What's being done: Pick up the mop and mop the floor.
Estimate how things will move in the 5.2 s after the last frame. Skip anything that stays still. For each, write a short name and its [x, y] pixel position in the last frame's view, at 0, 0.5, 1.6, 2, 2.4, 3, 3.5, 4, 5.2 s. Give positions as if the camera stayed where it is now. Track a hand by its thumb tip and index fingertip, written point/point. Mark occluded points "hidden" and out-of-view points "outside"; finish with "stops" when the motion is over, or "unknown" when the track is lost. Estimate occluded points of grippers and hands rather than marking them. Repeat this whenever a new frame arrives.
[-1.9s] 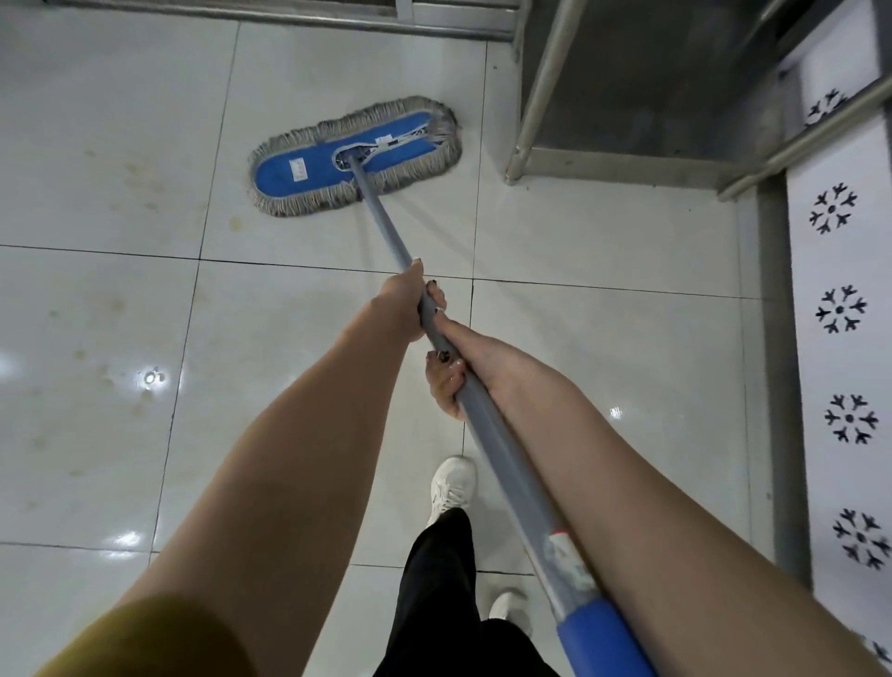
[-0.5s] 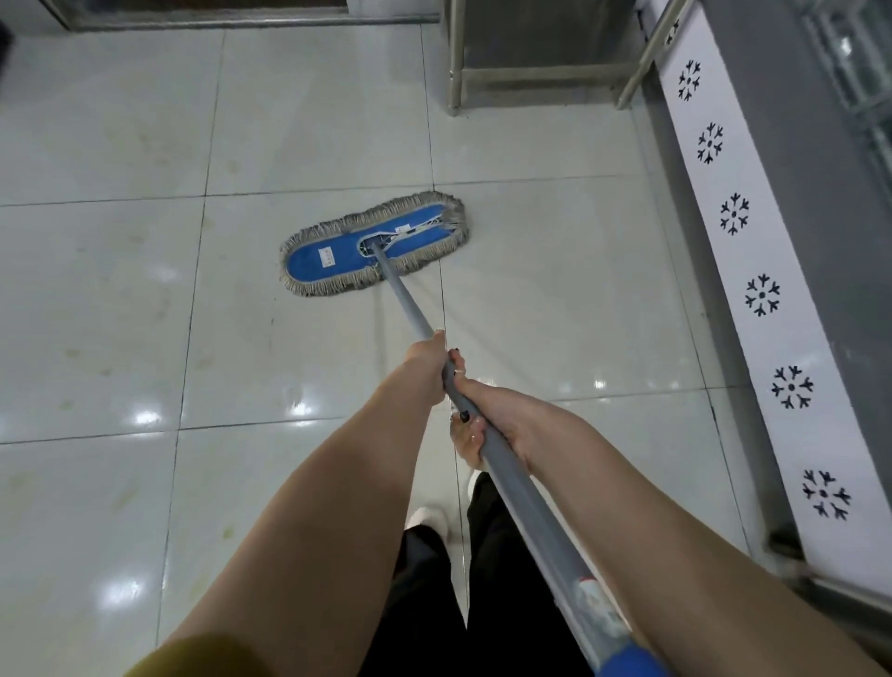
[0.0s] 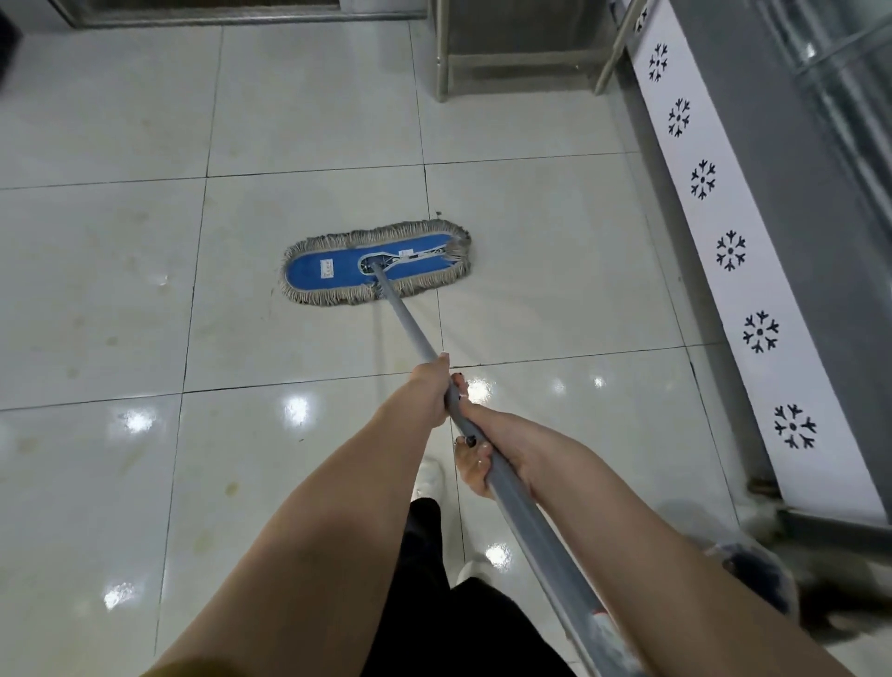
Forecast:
blue flat mop with gray handle: [378, 267] [406, 427] outside outside [396, 671] [322, 504] [328, 628] outside outside
left hand: [448, 357]/[451, 375] [482, 496]/[487, 525] outside outside outside [401, 566]/[404, 597] [432, 660]/outside outside outside
right hand: [446, 395]/[460, 445] [491, 594]/[511, 661] outside outside outside outside outside outside outside

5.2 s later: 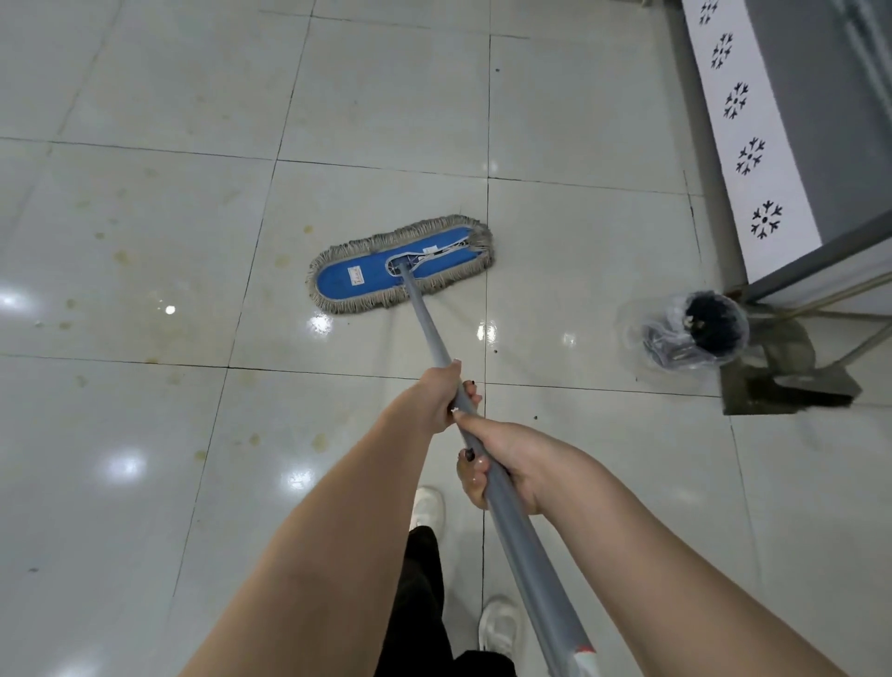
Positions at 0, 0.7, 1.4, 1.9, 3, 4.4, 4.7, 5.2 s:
blue flat mop with gray handle: [403, 267] [440, 515] [321, 322] [244, 193] [378, 365] [617, 628] [511, 603] [318, 551]
left hand: [459, 363]/[466, 379] [503, 565]/[517, 596] [406, 398]/[415, 414] [328, 272]/[336, 282] [488, 422]/[510, 436] [703, 570]/[738, 579] [621, 543]/[652, 552] [468, 501]/[496, 511]
right hand: [442, 418]/[465, 455] outside [396, 462]/[428, 507] [314, 293]/[333, 317] [538, 476]/[587, 522] [862, 668]/outside [745, 633]/outside [535, 578]/[602, 609]

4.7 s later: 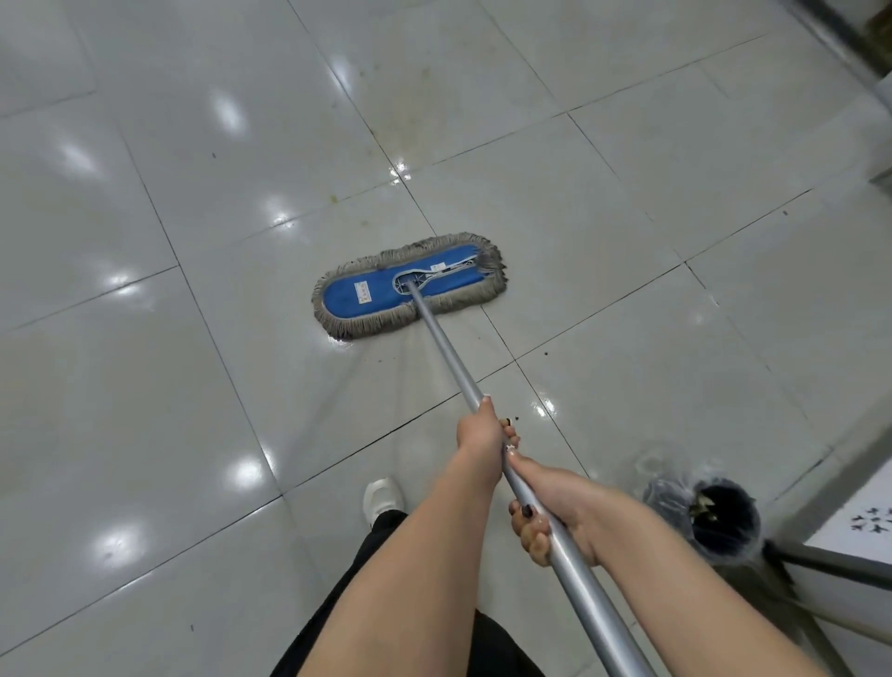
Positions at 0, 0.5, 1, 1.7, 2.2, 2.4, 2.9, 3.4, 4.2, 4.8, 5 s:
blue flat mop with gray handle: [410, 285] [368, 160] [367, 34] outside outside outside outside outside outside outside outside
left hand: [488, 399]/[498, 419] [444, 274]/[451, 287] [433, 142]/[438, 143] [356, 16]/[362, 27] outside/[347, 7] [353, 4]/[358, 12] [418, 78]/[421, 80] [418, 55]/[422, 59] outside outside outside
right hand: [499, 445]/[516, 512] [437, 280]/[449, 321] [433, 127]/[444, 144] outside outside outside [411, 56]/[413, 59] [411, 29]/[409, 23] outside outside outside

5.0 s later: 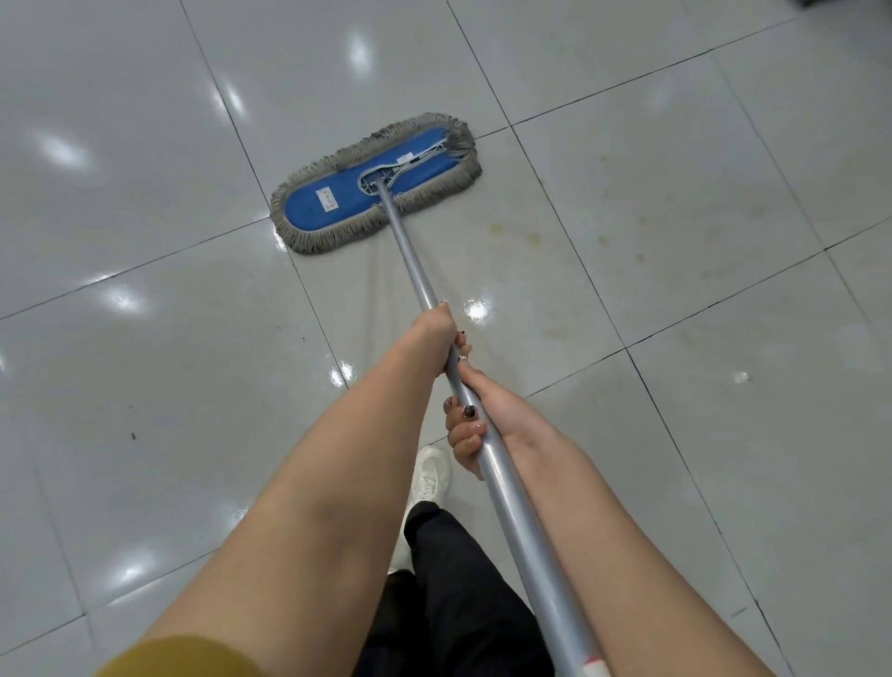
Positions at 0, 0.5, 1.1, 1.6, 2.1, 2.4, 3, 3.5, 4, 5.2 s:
blue flat mop with gray handle: [379, 183] [425, 381] outside outside outside [735, 543] [719, 275] [753, 146] [795, 255] outside
left hand: [452, 304]/[456, 327] [487, 466]/[491, 486] outside outside outside [737, 623]/[738, 656] [731, 389]/[732, 414] [759, 263]/[758, 285] [788, 359]/[787, 381] outside
right hand: [448, 354]/[455, 409] [489, 581]/[493, 657] outside outside outside outside [781, 459]/[814, 523] [825, 299]/[861, 346] [872, 428]/outside outside

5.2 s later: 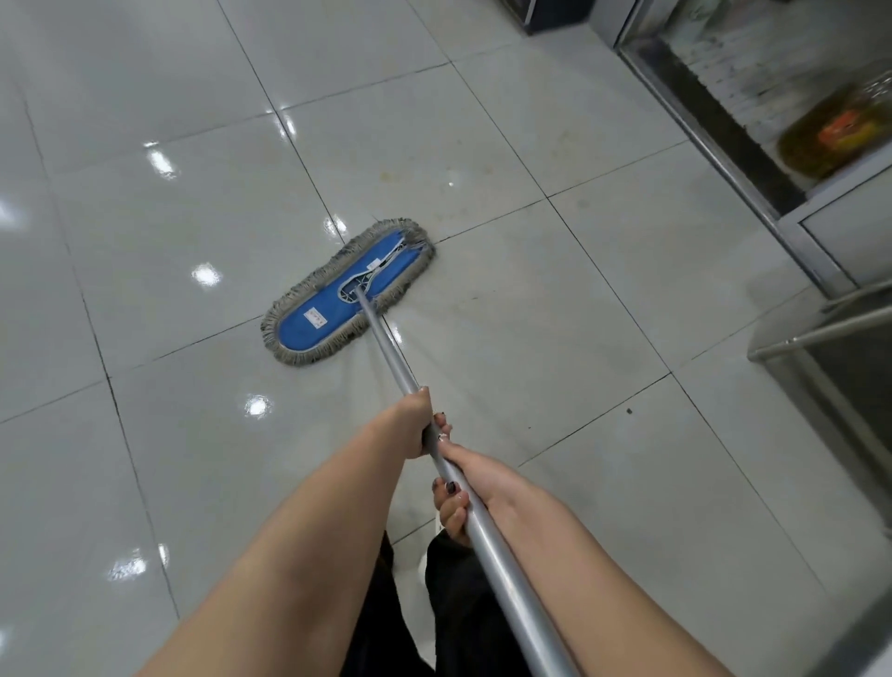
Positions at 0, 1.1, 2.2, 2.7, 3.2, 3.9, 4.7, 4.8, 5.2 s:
blue flat mop with gray handle: [354, 290] [604, 403] [490, 180] [451, 65] outside outside outside [589, 11] [632, 69]
left hand: [432, 386]/[439, 411] [657, 490]/[664, 517] [550, 276]/[556, 299] [510, 160]/[515, 180] [483, 76]/[489, 92] [460, 34]/[464, 51] [610, 84]/[614, 101] [624, 95]/[628, 111] [670, 151]/[675, 170]
right hand: [426, 438]/[440, 490] [715, 569]/[771, 645] [569, 292]/[592, 324] [519, 152]/[536, 165] [492, 53]/[507, 56] [467, 3]/[475, 9] [645, 68]/[666, 79] [656, 81]/[679, 93] [706, 148]/[733, 165]

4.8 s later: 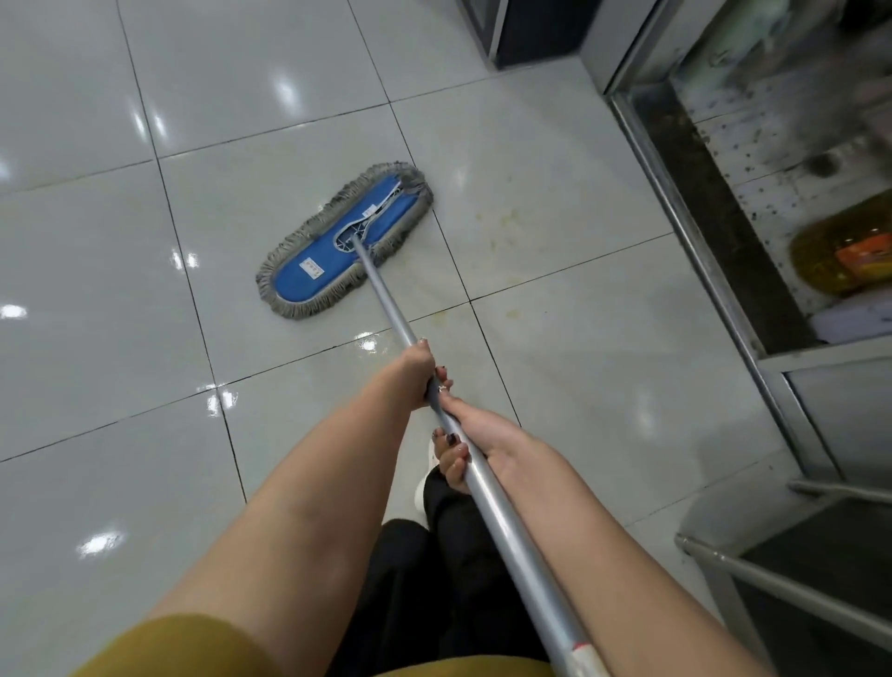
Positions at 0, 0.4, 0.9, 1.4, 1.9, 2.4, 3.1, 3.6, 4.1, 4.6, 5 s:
blue flat mop with gray handle: [350, 239] [376, 375] [491, 545] outside [613, 654] [545, 504] [638, 655] [601, 518] [571, 322] [589, 156] [568, 72]
left hand: [434, 336]/[439, 360] [465, 463]/[471, 488] [557, 620]/[560, 650] outside outside [568, 596]/[565, 625] outside [628, 616]/[628, 641] [598, 439]/[603, 465] [617, 274]/[626, 294] [594, 197]/[603, 210]
right hand: [427, 386]/[439, 436] [458, 550]/[470, 624] outside outside outside outside outside outside [612, 496]/[626, 568] [639, 294]/[661, 335] [619, 199]/[633, 228]

